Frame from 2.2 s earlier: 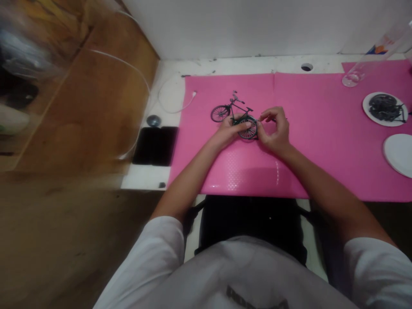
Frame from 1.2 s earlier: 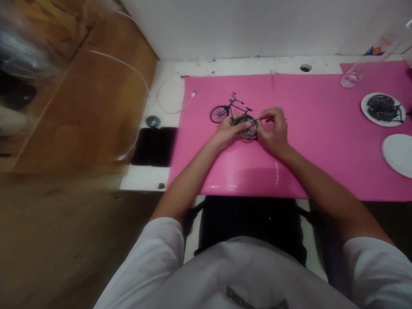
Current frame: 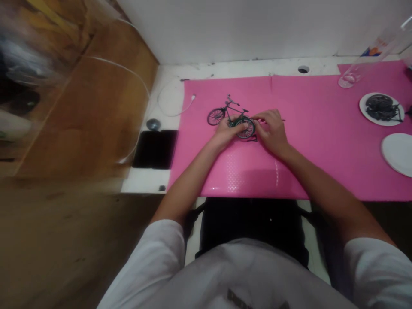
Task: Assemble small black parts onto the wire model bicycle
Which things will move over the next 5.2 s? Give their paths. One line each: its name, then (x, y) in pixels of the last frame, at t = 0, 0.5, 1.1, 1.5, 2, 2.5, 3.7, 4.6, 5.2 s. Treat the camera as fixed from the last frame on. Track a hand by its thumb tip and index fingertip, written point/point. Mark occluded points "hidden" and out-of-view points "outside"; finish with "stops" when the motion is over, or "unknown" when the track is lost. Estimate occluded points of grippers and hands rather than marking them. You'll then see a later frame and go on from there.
black wire model bicycle: (232, 118) (231, 118) (232, 119) (232, 119) (234, 119) (225, 113) (227, 113) stops
small black U-shaped kickstand: (253, 140) (253, 140) (253, 140) (253, 140) (253, 140) (253, 140) (253, 140) (249, 136) (251, 122)
left hand: (250, 126)/(247, 118) (248, 125)/(246, 117) (249, 128)/(248, 117) (250, 128)/(248, 118) (249, 120)/(247, 120) (238, 108)/(235, 114) (241, 111)/(237, 111) (240, 109)/(236, 111) (241, 107)/(237, 108)
right hand: (252, 122)/(251, 121) (252, 122)/(250, 122) (250, 121)/(249, 122) (250, 122)/(249, 123) (256, 116)/(254, 120) (256, 126)/(257, 128) (256, 129)/(257, 127) (247, 136)/(250, 134) (254, 121)/(252, 121)

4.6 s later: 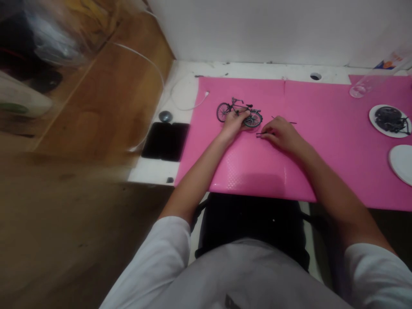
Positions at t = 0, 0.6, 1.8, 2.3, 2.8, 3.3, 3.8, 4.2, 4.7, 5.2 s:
small black U-shaped kickstand: (261, 136) (266, 122) (264, 122) (265, 121) (260, 125) (258, 125) (258, 126) stops
left hand: (253, 109)/(249, 111) (255, 108)/(249, 108) (258, 114)/(252, 107) (260, 113)/(252, 104) (260, 118)/(252, 105) (257, 115)/(247, 103) (258, 116)/(247, 101) (259, 115)/(250, 107) (260, 116)/(250, 108) (261, 119)/(253, 110)
right hand: (258, 136)/(260, 135) (267, 122)/(264, 122) (266, 122)/(261, 123) (265, 121)/(262, 120) (261, 127)/(259, 125) (274, 120)/(270, 120) (270, 124)/(267, 122) (273, 122)/(268, 124) stops

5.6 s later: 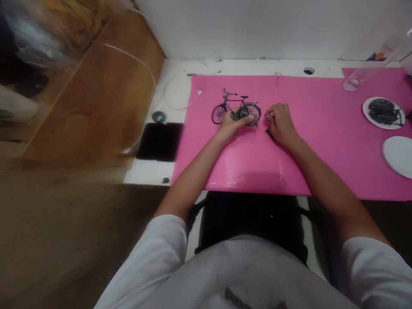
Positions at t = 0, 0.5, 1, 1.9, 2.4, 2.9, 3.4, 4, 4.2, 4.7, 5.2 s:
left hand: (255, 116)/(249, 114) (257, 118)/(253, 114) (255, 117)/(250, 112) (257, 121)/(250, 114) (257, 122)/(251, 114) (257, 122)/(251, 113) (256, 122)/(251, 113) (257, 121)/(250, 113) (257, 124)/(251, 115) stops
right hand: (266, 114)/(262, 117) (257, 122)/(255, 120) (260, 121)/(260, 121) (262, 112)/(264, 116) (263, 113)/(264, 117) (262, 115)/(264, 116) (260, 117)/(264, 118) (257, 121)/(257, 122) (256, 121)/(257, 123) stops

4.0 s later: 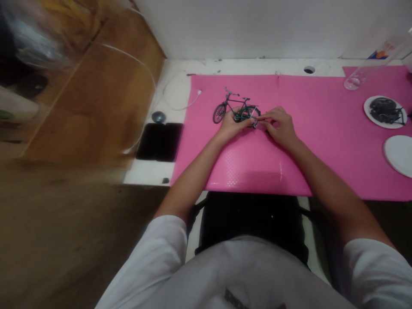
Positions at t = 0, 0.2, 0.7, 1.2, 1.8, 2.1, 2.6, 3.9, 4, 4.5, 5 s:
left hand: (257, 121)/(250, 112) (257, 124)/(251, 115) (258, 125)/(252, 117) (257, 126)/(253, 117) (258, 122)/(251, 115) (257, 122)/(251, 116) (258, 122)/(251, 116) (259, 124)/(253, 120) stops
right hand: (257, 120)/(257, 121) (256, 121)/(258, 123) (256, 122)/(258, 122) (255, 123)/(258, 121) (264, 115)/(268, 116) (265, 118)/(266, 117) (265, 114)/(267, 116) (254, 124)/(257, 122) (254, 123)/(257, 123) (254, 121)/(256, 122) (255, 123)/(258, 124)

